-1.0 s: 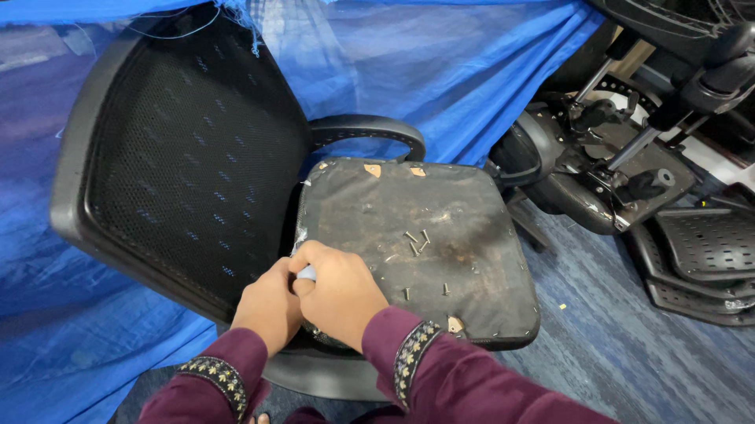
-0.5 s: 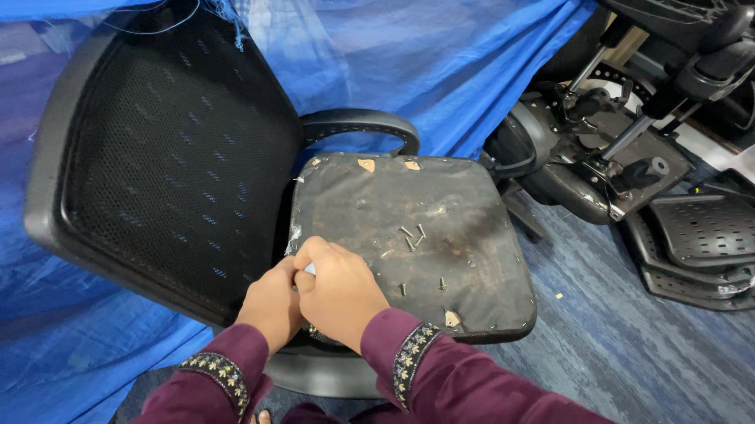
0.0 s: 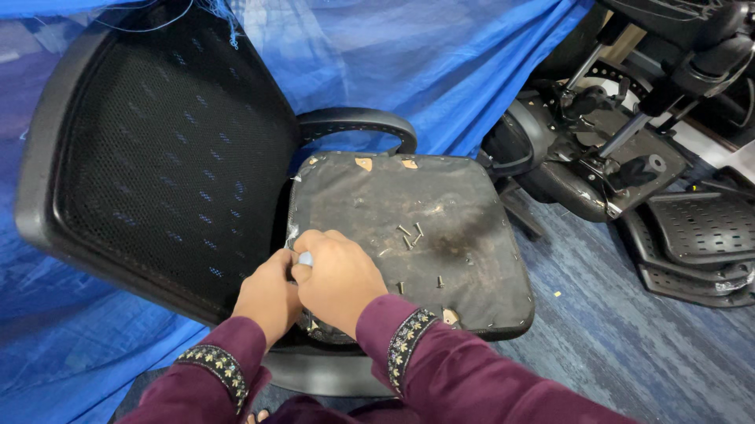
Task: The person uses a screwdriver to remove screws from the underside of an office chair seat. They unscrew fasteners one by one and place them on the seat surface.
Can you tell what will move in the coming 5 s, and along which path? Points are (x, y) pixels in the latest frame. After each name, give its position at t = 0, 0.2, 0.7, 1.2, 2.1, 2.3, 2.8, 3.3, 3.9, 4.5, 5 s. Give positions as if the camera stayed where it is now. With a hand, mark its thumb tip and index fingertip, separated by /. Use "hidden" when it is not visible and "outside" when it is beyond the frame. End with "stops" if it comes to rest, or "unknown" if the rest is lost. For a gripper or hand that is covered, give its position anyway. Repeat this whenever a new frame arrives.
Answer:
screwdriver with gray and teal handle: (304, 259) (305, 261) (296, 264) (298, 275) (297, 278) (304, 266) hidden hidden hidden (300, 281) (307, 274)
left hand: (313, 277)/(301, 261) (312, 287)/(303, 262) (313, 284)/(299, 256) (318, 290)/(305, 265) (327, 290)/(327, 272) (318, 287)/(318, 274) (329, 309)/(327, 291) (327, 312)/(331, 297) (322, 313)/(323, 294) (327, 309)/(328, 284) (320, 305)/(327, 279)
right hand: (303, 266)/(301, 257) (303, 267)/(300, 259) (299, 271)/(295, 260) (305, 289)/(293, 269) (300, 285)/(295, 272) (301, 278)/(307, 265) (299, 282)/(309, 271) (296, 293)/(306, 283) (298, 303)/(302, 283) (297, 294)/(305, 281) (305, 289)/(310, 277)

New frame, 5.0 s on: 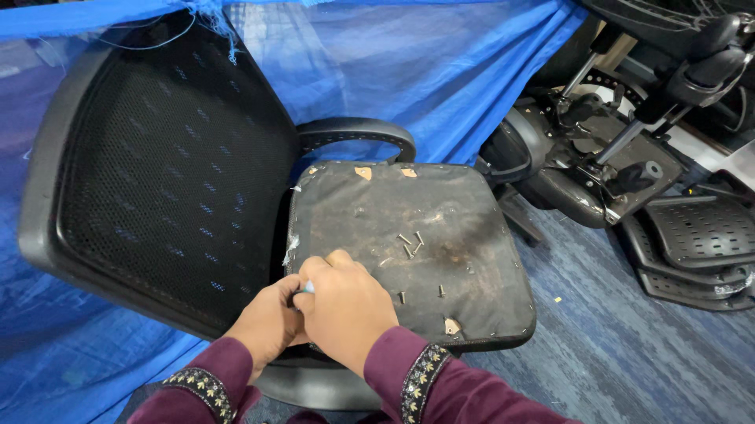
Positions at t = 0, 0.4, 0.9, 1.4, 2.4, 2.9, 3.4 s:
right hand: (306, 302)/(311, 289) (303, 290)/(309, 277) (299, 291)/(310, 278) (296, 293)/(300, 281) (296, 296)/(301, 280) (295, 301)/(287, 296) (296, 295)/(297, 282)

